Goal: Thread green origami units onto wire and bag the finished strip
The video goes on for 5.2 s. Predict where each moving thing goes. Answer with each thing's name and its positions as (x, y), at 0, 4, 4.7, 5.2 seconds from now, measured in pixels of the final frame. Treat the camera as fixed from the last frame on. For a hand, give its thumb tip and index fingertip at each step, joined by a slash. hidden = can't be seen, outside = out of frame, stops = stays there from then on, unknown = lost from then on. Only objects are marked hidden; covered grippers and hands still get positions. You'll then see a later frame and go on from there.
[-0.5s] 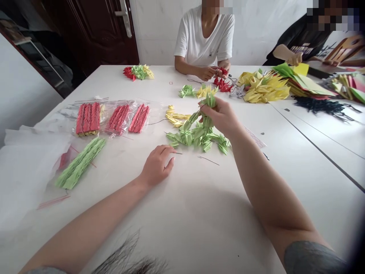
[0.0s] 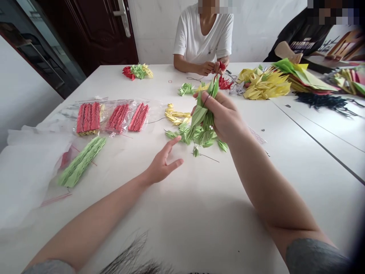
short string of green origami leaves: (203, 113) (170, 163) (179, 166) (169, 161)
long bunched string of green origami leaves: (197, 135) (189, 138) stops
left hand: (182, 160)/(181, 140) (141, 153)/(132, 151) (163, 161)/(170, 163) (156, 157)/(168, 157)
right hand: (200, 90)/(194, 100) (185, 127)/(189, 131) (202, 172)/(202, 173) (176, 164)/(175, 162)

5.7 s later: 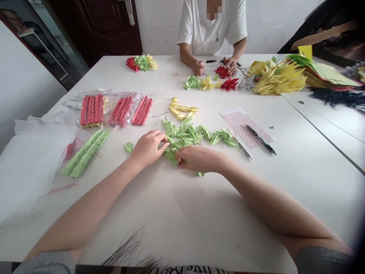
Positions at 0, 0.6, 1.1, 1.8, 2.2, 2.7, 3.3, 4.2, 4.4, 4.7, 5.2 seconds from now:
short string of green origami leaves: (172, 155) (175, 151) (172, 148) (172, 137) (178, 131) (176, 134) (170, 142) (176, 137) (176, 137) (175, 137) (171, 139)
left hand: (166, 143)/(165, 145) (167, 157)/(175, 151) (174, 155)/(168, 157) (164, 141)/(161, 148) (162, 136)/(159, 144) (165, 138)/(162, 143) (168, 137)/(162, 144) (172, 145)/(166, 150) (172, 143)/(167, 148) (171, 139)/(163, 146) (167, 135)/(160, 143)
right hand: (182, 164)/(182, 167) (190, 155)/(184, 146) (184, 121)/(170, 111) (189, 139)/(184, 137) (202, 122)/(199, 124) (203, 128)/(200, 130) (169, 149)/(172, 140) (182, 136)/(183, 139) (181, 134)/(185, 135) (179, 132)/(183, 133) (178, 138)/(183, 140)

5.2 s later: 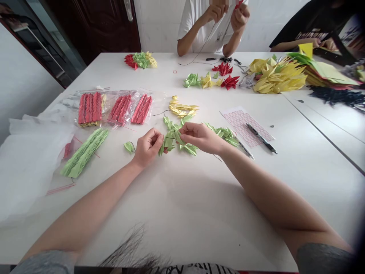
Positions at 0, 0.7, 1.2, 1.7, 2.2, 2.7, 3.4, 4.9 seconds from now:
short string of green origami leaves: (172, 139) (172, 138) (172, 144) (173, 141) (173, 144) (171, 149) (170, 142) (157, 152)
left hand: (167, 135)/(160, 142) (166, 136)/(162, 143) (165, 136)/(163, 142) (168, 137)/(168, 140) (170, 141)/(168, 143) (166, 144)/(170, 140) (175, 146)/(167, 136) (151, 130)/(157, 125)
right hand: (179, 138)/(184, 139) (185, 137)/(181, 134) (182, 139)/(179, 143) (181, 137)/(179, 140) (179, 140)/(177, 142) (179, 147)/(176, 146) (177, 141)/(178, 144) (182, 144)/(165, 140)

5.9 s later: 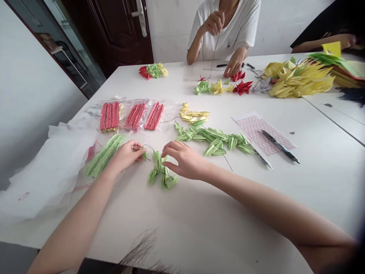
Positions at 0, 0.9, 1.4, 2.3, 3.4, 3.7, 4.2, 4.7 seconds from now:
short string of green origami leaves: (160, 170) (148, 160) (140, 152) (162, 162) (170, 161) (151, 165) (156, 155) (169, 158)
left hand: (148, 150)/(143, 149) (143, 140)/(141, 150) (135, 148)/(143, 150) (121, 158)/(120, 157) (151, 167)/(155, 152) (127, 167)/(130, 155) (125, 164)/(129, 160) (138, 158)/(143, 154)
right hand: (163, 163)/(161, 159) (151, 177)/(158, 181) (159, 166)/(152, 145) (200, 163)/(195, 158) (195, 165)/(194, 157) (151, 178)/(150, 164) (167, 159)/(164, 148) (213, 168)/(208, 157)

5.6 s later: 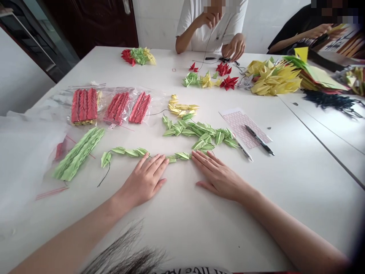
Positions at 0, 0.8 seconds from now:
short string of green origami leaves: (168, 158) (136, 155)
left hand: (165, 177)/(171, 161) (99, 145)/(107, 143)
right hand: (196, 182)/(191, 156) (139, 177)/(136, 153)

